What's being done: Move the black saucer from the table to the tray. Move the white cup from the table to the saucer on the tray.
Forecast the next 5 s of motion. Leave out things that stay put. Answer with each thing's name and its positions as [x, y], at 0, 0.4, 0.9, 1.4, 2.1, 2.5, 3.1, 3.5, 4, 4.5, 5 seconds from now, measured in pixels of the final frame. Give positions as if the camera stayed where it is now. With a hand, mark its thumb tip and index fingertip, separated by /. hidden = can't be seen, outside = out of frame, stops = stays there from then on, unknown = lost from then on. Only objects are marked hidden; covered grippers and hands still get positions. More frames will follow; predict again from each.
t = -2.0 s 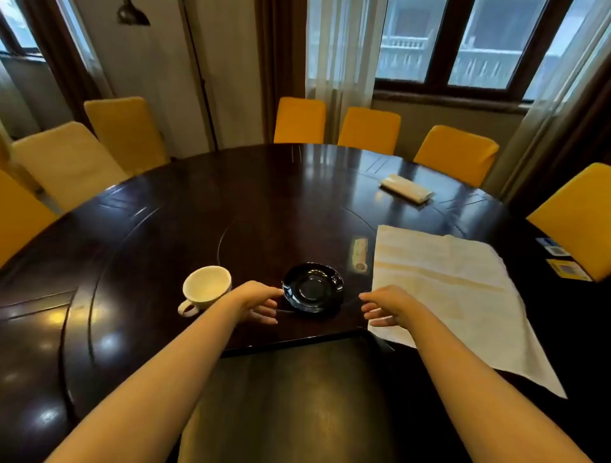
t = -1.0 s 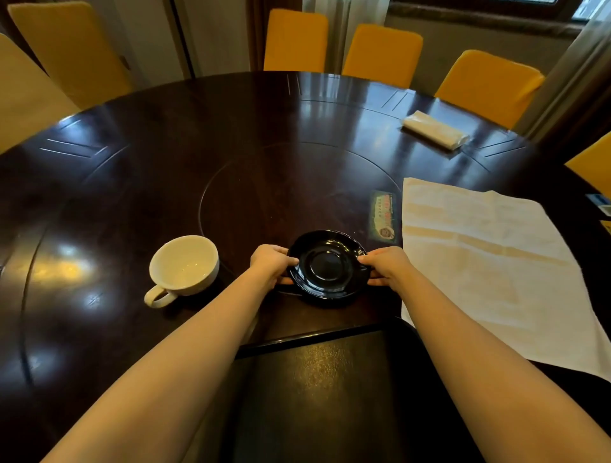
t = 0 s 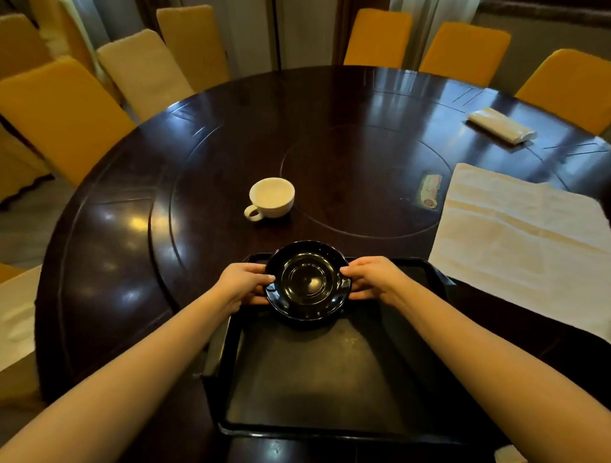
black saucer: [307, 280] [299, 296] [301, 308] stops
white cup: [272, 197] [272, 197] [272, 197] [272, 197] [273, 197] [274, 195] [275, 145] [290, 198] [297, 279] [299, 283] [298, 277]
left hand: [274, 281]/[273, 270] [267, 297]/[260, 284] [265, 244]/[255, 230] [241, 229]/[235, 199] [267, 222]/[258, 180] [267, 215]/[261, 187] [266, 176]/[262, 132] [281, 234]/[279, 182] [292, 313]/[289, 264] [293, 315]/[290, 267] [274, 273]/[275, 253]
right hand: [341, 271]/[339, 271] [331, 289]/[334, 284] [328, 264]/[333, 240] [305, 233]/[314, 202] [284, 217]/[293, 180] [281, 215]/[283, 183] [285, 170]/[289, 130] [300, 231]/[306, 179] [307, 313]/[310, 259] [307, 313]/[315, 259] [325, 303]/[319, 250]

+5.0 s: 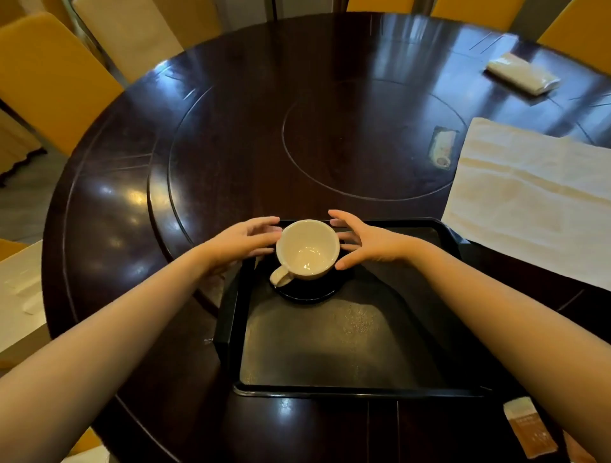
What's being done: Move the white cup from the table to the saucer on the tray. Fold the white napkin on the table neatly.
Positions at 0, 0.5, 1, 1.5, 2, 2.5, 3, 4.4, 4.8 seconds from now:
left hand: [281, 239]/[280, 219] [370, 175]/[370, 169] [502, 233]/[498, 217] [503, 239]/[499, 239] [450, 205]/[450, 207] [498, 187]/[497, 170] [477, 179]/[465, 157] outside outside/[602, 287]
right hand: [335, 268]/[327, 214] [407, 224]/[395, 207] [534, 251]/[530, 239] [552, 256]/[545, 257] [503, 240]/[495, 241] [487, 222]/[480, 202] [572, 184]/[576, 168] outside outside

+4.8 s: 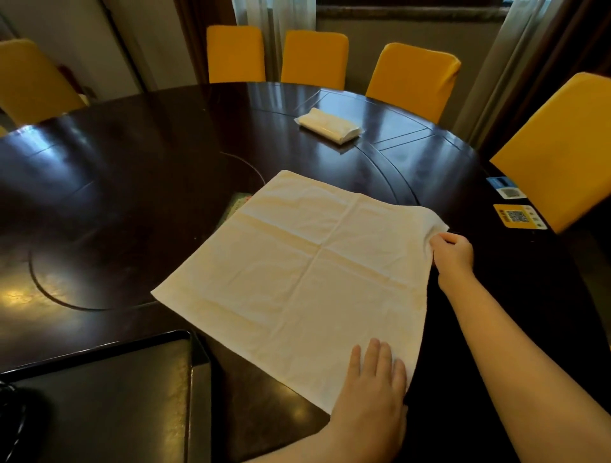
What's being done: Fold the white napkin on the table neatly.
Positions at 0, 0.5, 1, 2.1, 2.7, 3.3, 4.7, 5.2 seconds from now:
white cloth napkin: [310, 267] [276, 255] [244, 255] [251, 248] [251, 248] [251, 248] [235, 267] [234, 277]
left hand: [399, 398]/[396, 367] [248, 293]/[252, 299] [171, 279]/[176, 282] [265, 260]/[246, 236] [288, 294]/[285, 279] [302, 315]/[283, 278] [185, 256]/[187, 257] [166, 280]/[169, 276]
right hand: [432, 237]/[434, 235] [388, 196]/[378, 185] [280, 179]/[279, 168] [269, 228]/[264, 209] [323, 193]/[330, 178] [329, 206]/[341, 189] [237, 297]/[232, 291] [244, 342]/[240, 333]

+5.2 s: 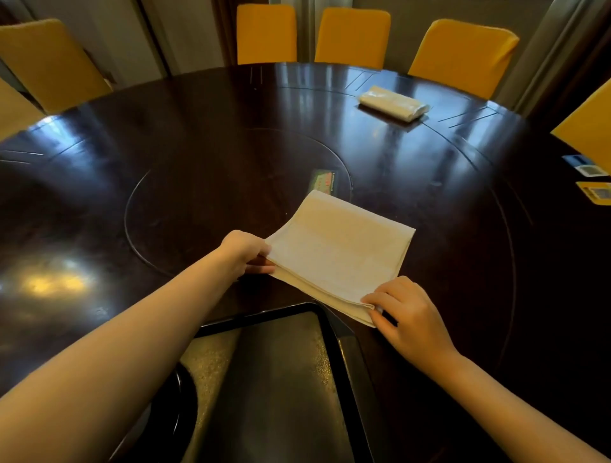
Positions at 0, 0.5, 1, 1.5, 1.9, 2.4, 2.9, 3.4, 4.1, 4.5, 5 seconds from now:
white cloth napkin: [339, 250] [338, 254] [342, 259] [342, 259] [342, 259] [344, 257] [339, 262] [339, 262] [340, 253] [357, 242] [358, 238]
left hand: [271, 253]/[269, 250] [268, 262]/[269, 255] [337, 220]/[350, 200] [332, 222]/[321, 200] [313, 216]/[312, 192] [312, 221]/[308, 206] [341, 229]/[344, 205] [332, 213]/[338, 193] [313, 191]/[317, 185] [307, 210]/[305, 205] [294, 242]/[289, 243]
right hand: [369, 312]/[366, 303] [367, 335]/[364, 321] [346, 236]/[359, 210] [398, 242]/[410, 219] [361, 340]/[361, 323] [375, 321]/[374, 323] [347, 268]/[355, 236] [399, 235]/[404, 223] [402, 224]/[403, 224] [425, 216]/[425, 203] [380, 297]/[383, 284]

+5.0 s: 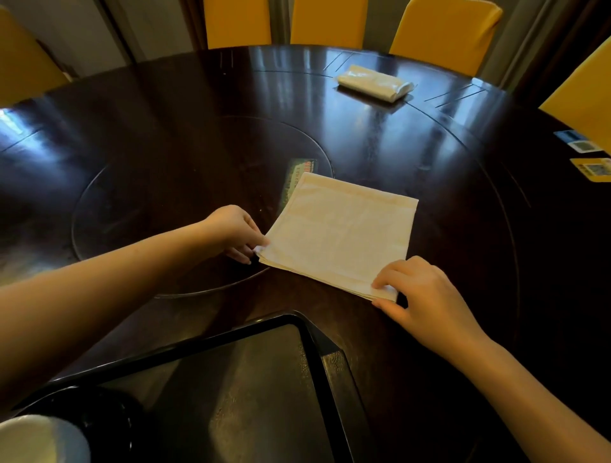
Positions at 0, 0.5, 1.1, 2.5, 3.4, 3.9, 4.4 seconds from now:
white cloth napkin: [342, 234] [345, 233] [345, 234] [347, 236] [347, 236] [346, 236] [338, 251]
left hand: [270, 243]/[264, 244] [274, 250]/[269, 246] [270, 256]/[272, 251] [330, 206]/[333, 179] [333, 239]/[346, 210] [330, 209]/[331, 199] [278, 204]/[278, 209]
right hand: [369, 301]/[372, 286] [385, 289]/[386, 282] [397, 299]/[392, 290] [353, 206]/[370, 185] [410, 200]/[410, 194] [406, 189]/[394, 190] [398, 271]/[391, 272]

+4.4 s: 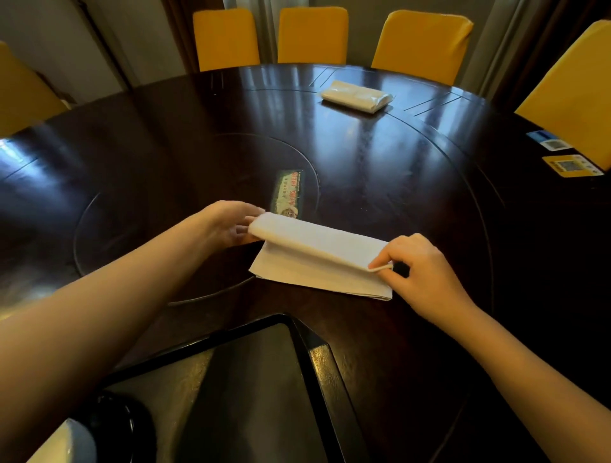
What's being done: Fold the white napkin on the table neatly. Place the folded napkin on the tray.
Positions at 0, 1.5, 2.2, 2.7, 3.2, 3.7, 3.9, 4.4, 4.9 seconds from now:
white cloth napkin: [323, 253] [327, 262] [327, 262] [327, 262] [322, 249] [272, 156] [227, 243] [254, 448] outside
left hand: [266, 213]/[266, 217] [315, 267]/[316, 229] [299, 247]/[295, 219] [270, 248]/[253, 219] [288, 219]/[277, 211] [203, 68]/[204, 31] [108, 229]/[119, 204] outside outside
right hand: [378, 268]/[371, 270] [384, 270]/[378, 263] [359, 262]/[385, 234] [357, 262]/[391, 233] [358, 262]/[394, 234] [360, 189]/[332, 193] [327, 222]/[313, 218] [252, 302]/[249, 304] outside

